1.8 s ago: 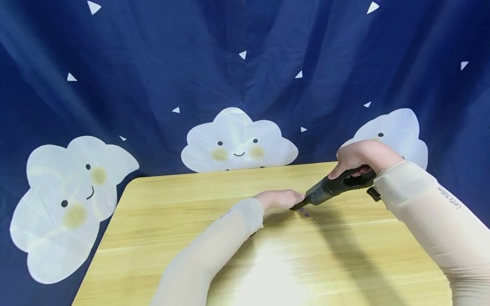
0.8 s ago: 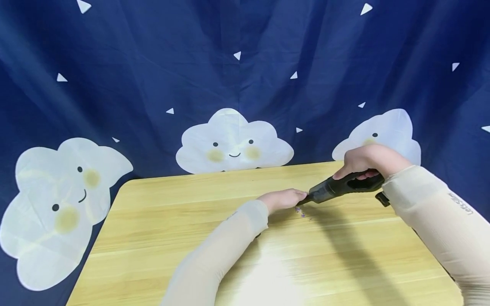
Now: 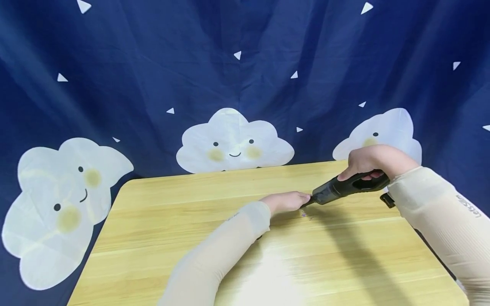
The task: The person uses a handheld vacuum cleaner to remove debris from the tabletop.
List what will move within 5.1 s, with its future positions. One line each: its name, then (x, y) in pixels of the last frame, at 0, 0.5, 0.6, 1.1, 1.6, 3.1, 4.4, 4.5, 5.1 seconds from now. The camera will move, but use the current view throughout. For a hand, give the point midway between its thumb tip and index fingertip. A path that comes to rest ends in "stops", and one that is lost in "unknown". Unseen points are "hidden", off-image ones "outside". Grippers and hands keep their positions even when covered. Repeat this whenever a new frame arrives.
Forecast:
black handheld vacuum cleaner: (343, 187) (350, 189) (351, 190) (352, 194) (352, 190) (349, 185) (299, 177) (296, 176) (288, 173)
left hand: (312, 198) (316, 199) (318, 201) (317, 206) (319, 204) (315, 199) (269, 179) (267, 178) (263, 174)
right hand: (350, 180) (357, 183) (359, 184) (359, 187) (360, 184) (356, 181) (306, 175) (303, 175) (296, 172)

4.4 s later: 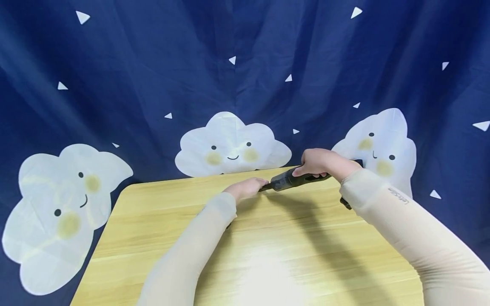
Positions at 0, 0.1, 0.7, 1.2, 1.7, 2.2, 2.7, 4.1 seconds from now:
black handheld vacuum cleaner: (296, 178) (292, 177) (285, 174) (295, 176) (307, 183) (298, 189) (290, 192) (278, 194)
left hand: (267, 181) (265, 179) (261, 175) (268, 178) (276, 189) (264, 194) (254, 197) (244, 200)
right hand: (302, 176) (299, 175) (292, 173) (301, 174) (313, 180) (305, 187) (298, 190) (287, 192)

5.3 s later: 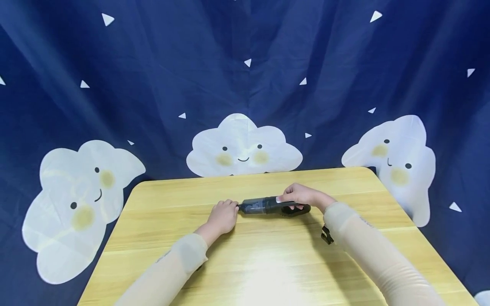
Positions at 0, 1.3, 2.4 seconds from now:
black handheld vacuum cleaner: (273, 205) (263, 199) (263, 199)
right hand: (281, 204) (275, 188) (269, 186)

